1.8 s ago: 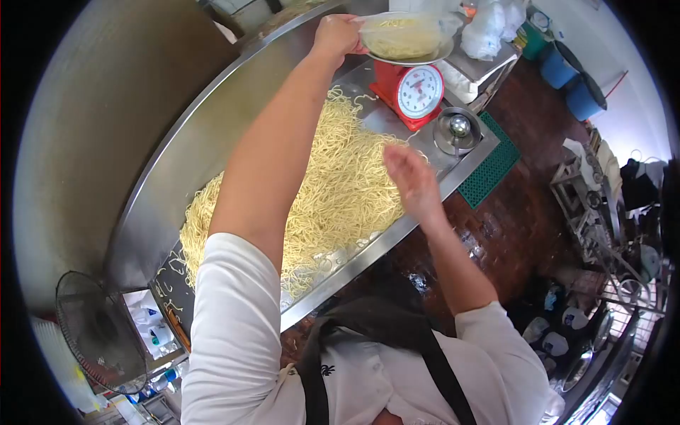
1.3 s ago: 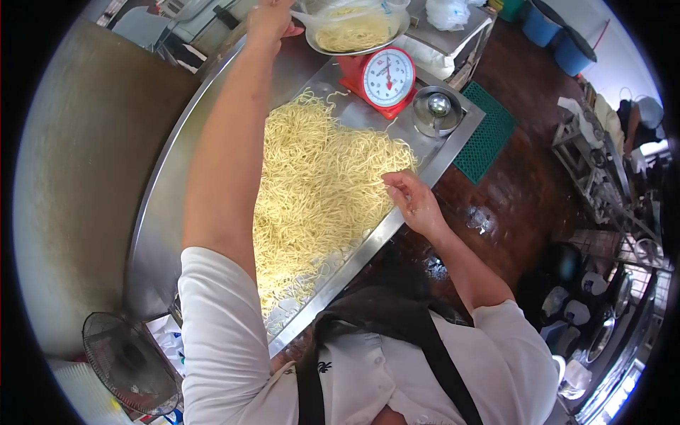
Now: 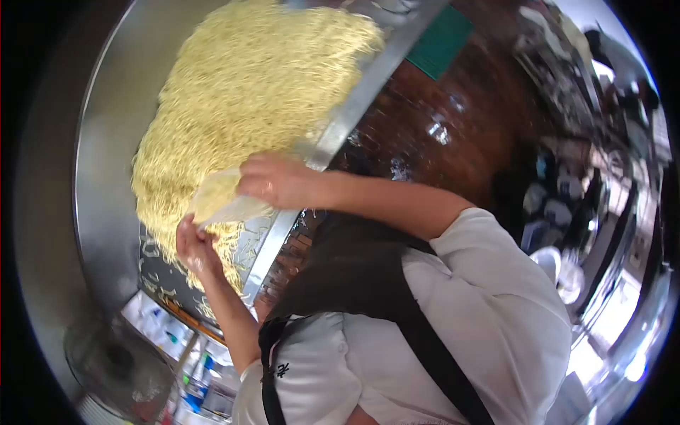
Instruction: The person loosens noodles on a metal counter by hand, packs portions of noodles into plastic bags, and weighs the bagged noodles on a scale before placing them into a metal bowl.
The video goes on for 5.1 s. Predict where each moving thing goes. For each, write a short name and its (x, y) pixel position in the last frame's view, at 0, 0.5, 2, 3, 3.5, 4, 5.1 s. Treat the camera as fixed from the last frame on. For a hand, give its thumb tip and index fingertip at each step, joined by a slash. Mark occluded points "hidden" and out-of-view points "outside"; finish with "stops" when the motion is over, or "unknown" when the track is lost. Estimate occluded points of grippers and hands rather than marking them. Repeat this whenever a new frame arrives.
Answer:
clear plastic bag of noodles: (225, 197) (264, 192) (285, 203) (276, 273) (236, 270) (240, 243) (178, 254)
left hand: (186, 221)/(190, 213) (227, 213)/(232, 204) (259, 245)/(252, 232) (218, 287)/(225, 276) (243, 257)/(226, 245) (228, 246)/(217, 238) (171, 277)/(188, 257)
right hand: (257, 194)/(243, 191) (399, 238)/(401, 229) (453, 285)/(451, 289) (327, 261)/(348, 223) (233, 289)/(217, 272) (237, 243)/(235, 236) (182, 288)/(174, 281)

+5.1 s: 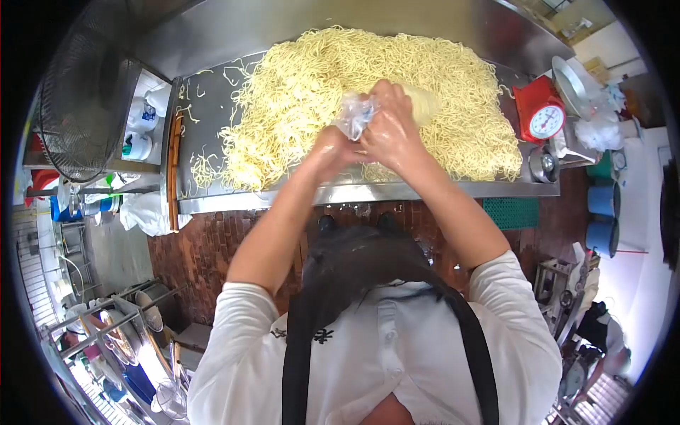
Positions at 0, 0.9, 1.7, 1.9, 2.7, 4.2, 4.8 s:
clear plastic bag of noodles: (393, 108) (352, 170) (362, 172) (370, 169) (402, 185) (440, 419) hidden
left hand: (336, 103)/(362, 117) (340, 158)/(346, 149) (353, 151)/(354, 144) (366, 149)/(367, 145) (370, 202)/(380, 155) (435, 229)/(466, 190) (486, 162)/(483, 133)
right hand: (359, 120)/(359, 109) (348, 152)/(351, 132) (366, 151)/(362, 147) (369, 142)/(369, 138) (437, 198)/(413, 167) (434, 416)/(448, 410) (598, 177)/(596, 175)

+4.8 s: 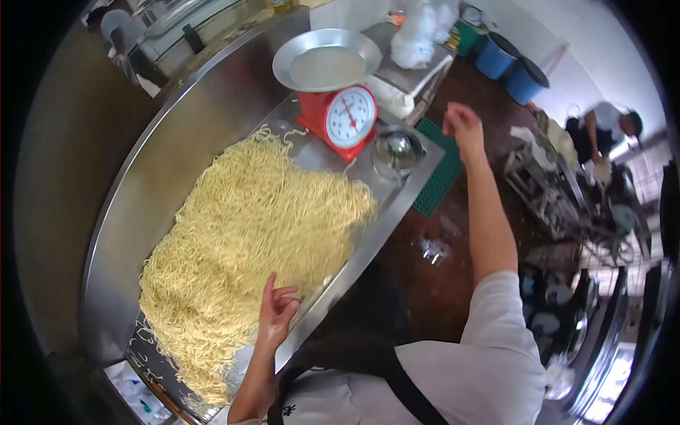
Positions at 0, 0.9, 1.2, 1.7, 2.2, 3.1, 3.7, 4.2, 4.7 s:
clear plastic bag: (412, 45) (421, 31) (444, 40) (297, 281) outside (200, 422) (146, 367) (171, 357) (180, 383)
left hand: (296, 304)/(273, 275) (323, 250)/(295, 245) (329, 278)/(306, 268) (272, 354)/(256, 332) outside outside (149, 402)/(142, 402) (171, 384)/(165, 382) (176, 391)/(176, 391)
right hand: (453, 111)/(450, 108) outside (458, 55)/(446, 48) (333, 309)/(303, 286) outside (180, 372)/(169, 366) (161, 394)/(153, 385) (184, 379)/(165, 369) (179, 378)/(166, 375)

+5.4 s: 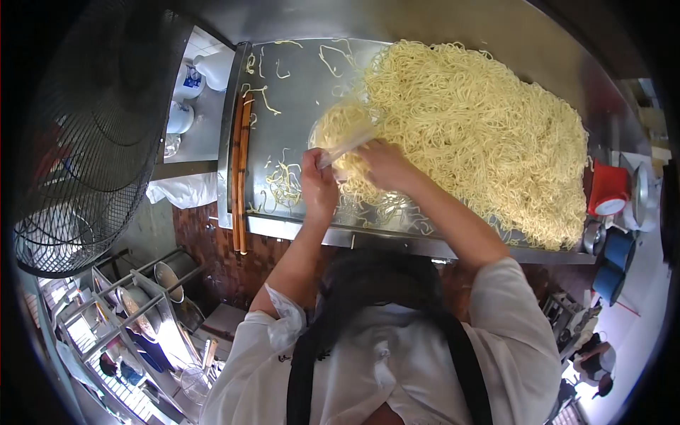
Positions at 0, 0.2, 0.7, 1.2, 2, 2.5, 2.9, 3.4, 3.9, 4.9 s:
clear plastic bag: (342, 133) (344, 136) (357, 155) (365, 185) (327, 156) (345, 167) (329, 177) (337, 168) (326, 182) (415, 191)
left hand: (332, 165)/(327, 157) (357, 175)/(353, 169) (389, 160)/(389, 137) (368, 175)/(371, 146) (344, 169)/(335, 168) (304, 153)/(313, 161) (300, 148)/(309, 155) (368, 173)/(358, 153) (310, 189)/(307, 170) (360, 157)/(366, 144)
right hand: (353, 159)/(347, 142) (361, 153)/(356, 135) (423, 183)/(417, 145) (434, 118)/(426, 96) (372, 156)/(367, 145) (386, 177)/(376, 152) (343, 180)/(322, 153) (375, 167)/(368, 150) (439, 100)/(439, 78) (479, 188)/(468, 170)

